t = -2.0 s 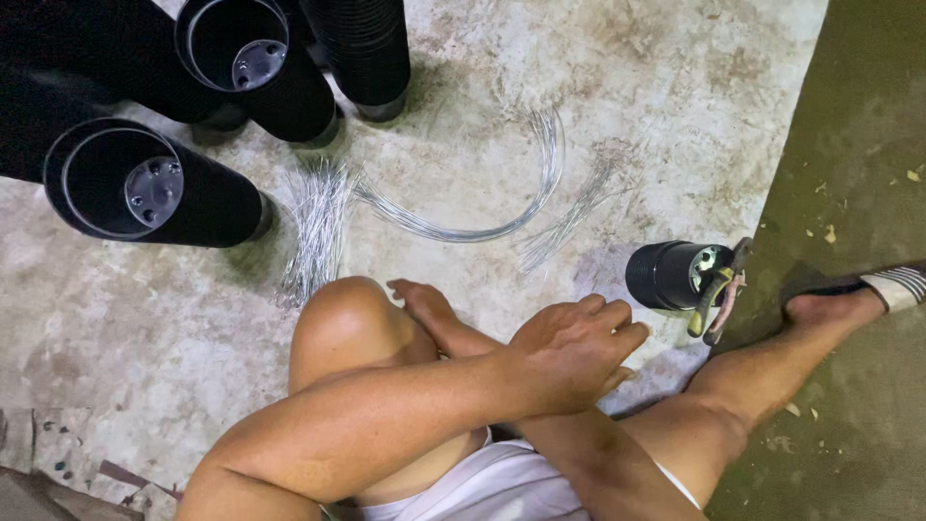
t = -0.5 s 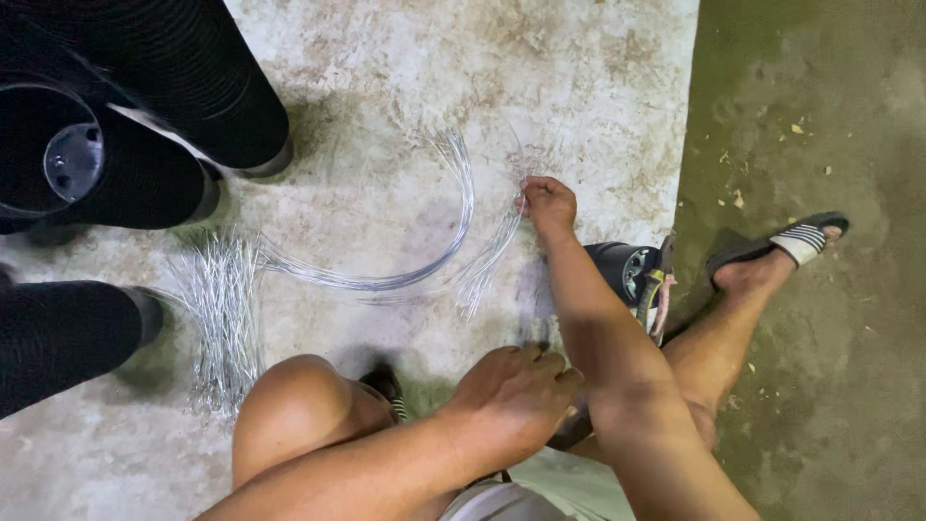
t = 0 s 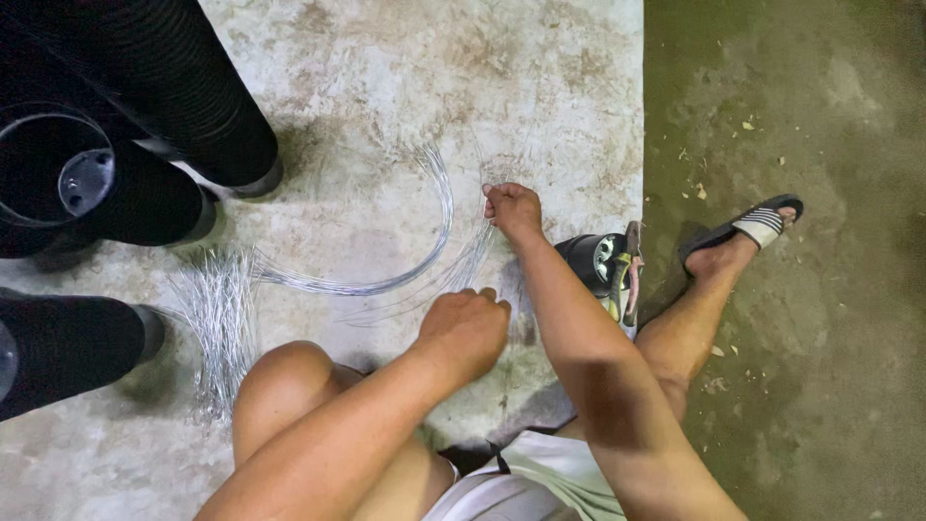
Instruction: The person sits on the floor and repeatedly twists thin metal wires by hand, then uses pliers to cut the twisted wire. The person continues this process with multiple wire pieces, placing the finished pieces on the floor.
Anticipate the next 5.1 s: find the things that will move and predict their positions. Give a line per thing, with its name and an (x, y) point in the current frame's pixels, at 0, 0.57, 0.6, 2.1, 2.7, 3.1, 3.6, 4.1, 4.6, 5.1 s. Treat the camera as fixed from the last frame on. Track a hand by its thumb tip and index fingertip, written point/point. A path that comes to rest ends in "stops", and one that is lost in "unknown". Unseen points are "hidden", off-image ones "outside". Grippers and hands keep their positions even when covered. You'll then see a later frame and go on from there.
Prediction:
long thin silver wire: (475, 253) (539, 261) (548, 263) (559, 282) (539, 288) (516, 319) (588, 302) (587, 297) (583, 293) (519, 301)
left hand: (489, 333)/(494, 322) (518, 307)/(511, 276) (523, 314)/(517, 287) (534, 248)/(546, 238) (516, 230)/(528, 228) (555, 263)/(556, 257) (584, 311)/(584, 303) (580, 310)/(578, 302) (578, 305)/(575, 294) (534, 231)/(544, 228)
right hand: (485, 188)/(489, 199) (598, 175)/(590, 177) (617, 178)/(609, 180) (587, 358)/(585, 325) (556, 350)/(550, 321) (497, 376)/(483, 360) (598, 306)/(619, 281) (595, 304)/(607, 289) (594, 299)/(603, 287) (526, 330)/(528, 308)

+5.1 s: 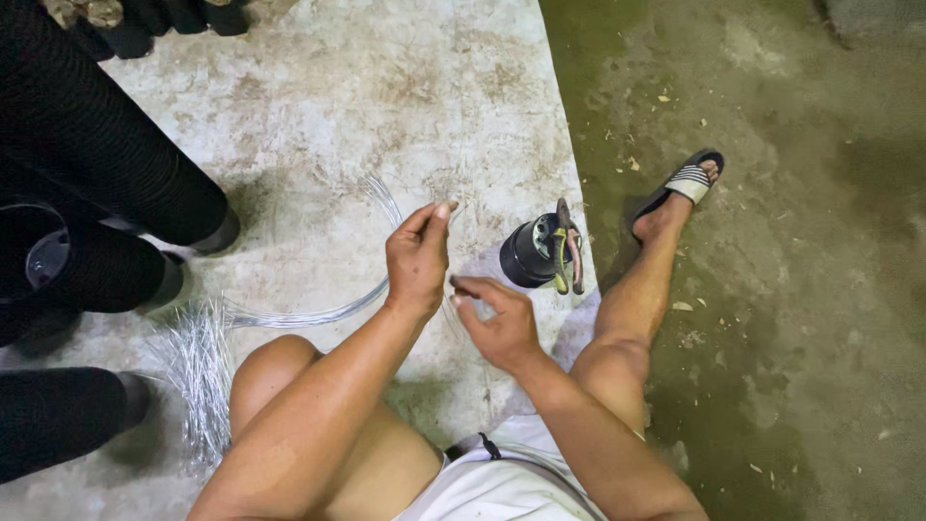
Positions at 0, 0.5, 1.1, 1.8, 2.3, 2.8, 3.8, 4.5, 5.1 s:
long thin silver wire: (450, 275) (432, 288) (473, 301) (525, 322) (537, 326) (537, 308) (523, 316) (521, 317) (522, 325)
left hand: (445, 211)/(457, 209) (422, 213)/(433, 210) (411, 221)/(429, 224) (398, 255)/(414, 252) (406, 263)/(421, 256) (482, 264)/(471, 234) (520, 321)/(519, 304) (520, 313)/(519, 315) (520, 322)/(516, 326)
right hand: (462, 298)/(459, 279) (437, 302)/(436, 295) (516, 332)/(515, 327) (573, 350)/(579, 345) (582, 356)/(590, 353) (554, 319)/(556, 322) (525, 324)/(525, 325) (531, 327)/(524, 325) (526, 331)/(523, 335)

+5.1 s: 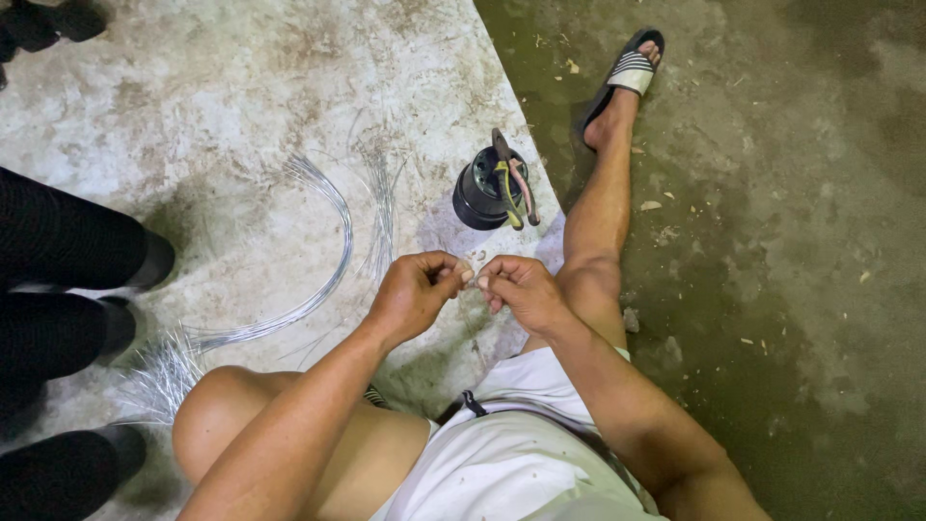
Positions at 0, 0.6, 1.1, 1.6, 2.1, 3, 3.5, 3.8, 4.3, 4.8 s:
long thin silver wire: (473, 276) (476, 280) (469, 281) (483, 297) (471, 288) (472, 293) (479, 275) (488, 271) (502, 283) (587, 284)
left hand: (467, 276)/(465, 280) (472, 287)/(464, 288) (469, 283)/(458, 303) (477, 299)/(462, 306) (466, 288)/(456, 306) (470, 292)/(463, 312) (468, 282)/(463, 252) (475, 289)/(481, 258) (486, 295)/(482, 294) (496, 345)/(506, 329)
right hand: (482, 280)/(479, 284) (482, 286)/(479, 287) (485, 300)/(480, 281) (496, 299)/(491, 303) (486, 302)/(482, 280) (480, 302)/(480, 294) (503, 274)/(499, 279) (512, 271)/(513, 284) (525, 261)/(532, 277) (707, 198)/(717, 229)

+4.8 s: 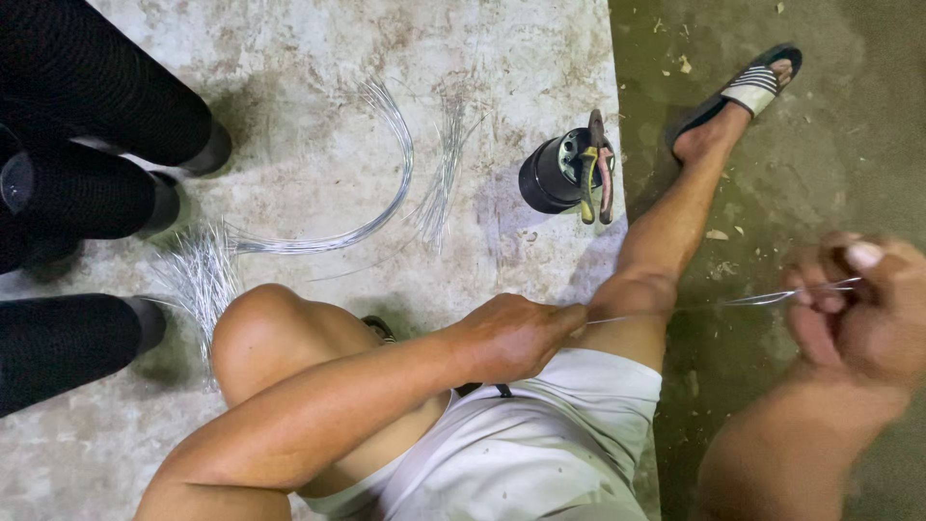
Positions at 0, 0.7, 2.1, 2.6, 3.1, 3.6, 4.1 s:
long thin silver wire: (680, 308) (407, 124) (382, 85) (394, 69) (466, 63) (590, 94) (618, 142)
short thin silver wire: hidden hidden hidden (468, 259) (504, 340) (594, 222) (606, 225)
left hand: (558, 340)/(572, 327) (409, 154)/(428, 150) (380, 114)/(396, 109) (385, 115)/(397, 109) (428, 146)/(439, 147) (482, 184)/(493, 184) (496, 206)/(506, 200)
right hand: (860, 258)/(855, 296) (512, 205)/(508, 201) (455, 246)/(462, 244) (473, 291)/(487, 290) (517, 345)/(504, 338) (663, 186)/(657, 175) (749, 121)/(745, 125)

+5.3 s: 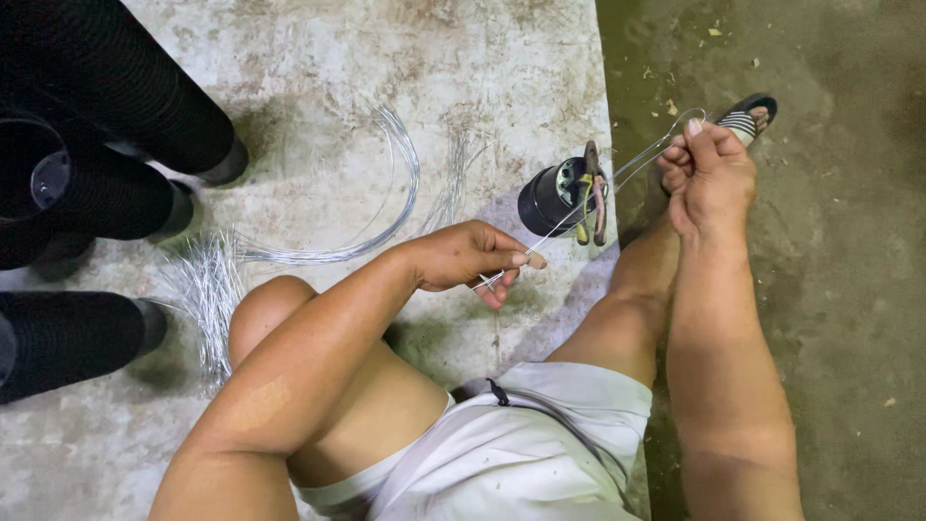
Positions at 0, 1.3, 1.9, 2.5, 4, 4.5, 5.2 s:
long thin silver wire: (586, 200) (523, 214) (528, 214) (620, 183) (546, 236) (549, 241) (557, 240)
short thin silver wire: (590, 207) (526, 209) (533, 207) (621, 190) (551, 237) (552, 243) (557, 241)
left hand: (521, 261)/(540, 268) (516, 231)/(528, 237) (517, 232)/(525, 244) (518, 256)/(525, 263) (538, 242)/(539, 255) (555, 249)/(554, 243) (535, 252)/(561, 231)
right hand: (698, 125)/(697, 130) (481, 282)/(517, 231) (490, 274)/(520, 230) (697, 158)/(684, 138) (563, 244)/(567, 214) (570, 238)/(566, 242) (570, 241)/(568, 248)

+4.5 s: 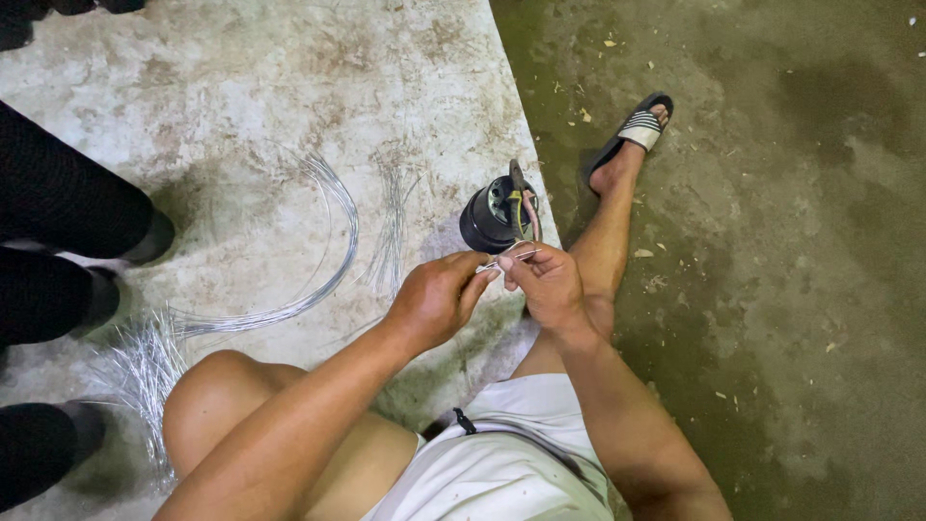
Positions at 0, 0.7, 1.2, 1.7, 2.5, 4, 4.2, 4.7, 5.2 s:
long thin silver wire: (485, 269) (492, 267) (442, 281) (451, 286) (465, 288) (473, 292) (474, 296) (491, 298) (487, 309)
short thin silver wire: (488, 271) (491, 269) (442, 284) (451, 289) (470, 289) (478, 292) (479, 296) (495, 299) (491, 309)
left hand: (489, 277)/(488, 271) (471, 285)/(490, 260) (476, 276)/(479, 269) (481, 279)/(481, 272) (483, 285)/(485, 280) (482, 295)/(488, 286) (486, 290)/(489, 280) (488, 300)/(493, 291) (488, 316)/(494, 306)
right hand: (505, 263)/(502, 267) (506, 265)/(505, 272) (515, 341)/(524, 320) (523, 285)/(521, 259) (517, 276)/(513, 271) (502, 291)/(497, 294) (502, 301)/(495, 303) (516, 311)/(520, 304) (503, 299)/(500, 307)

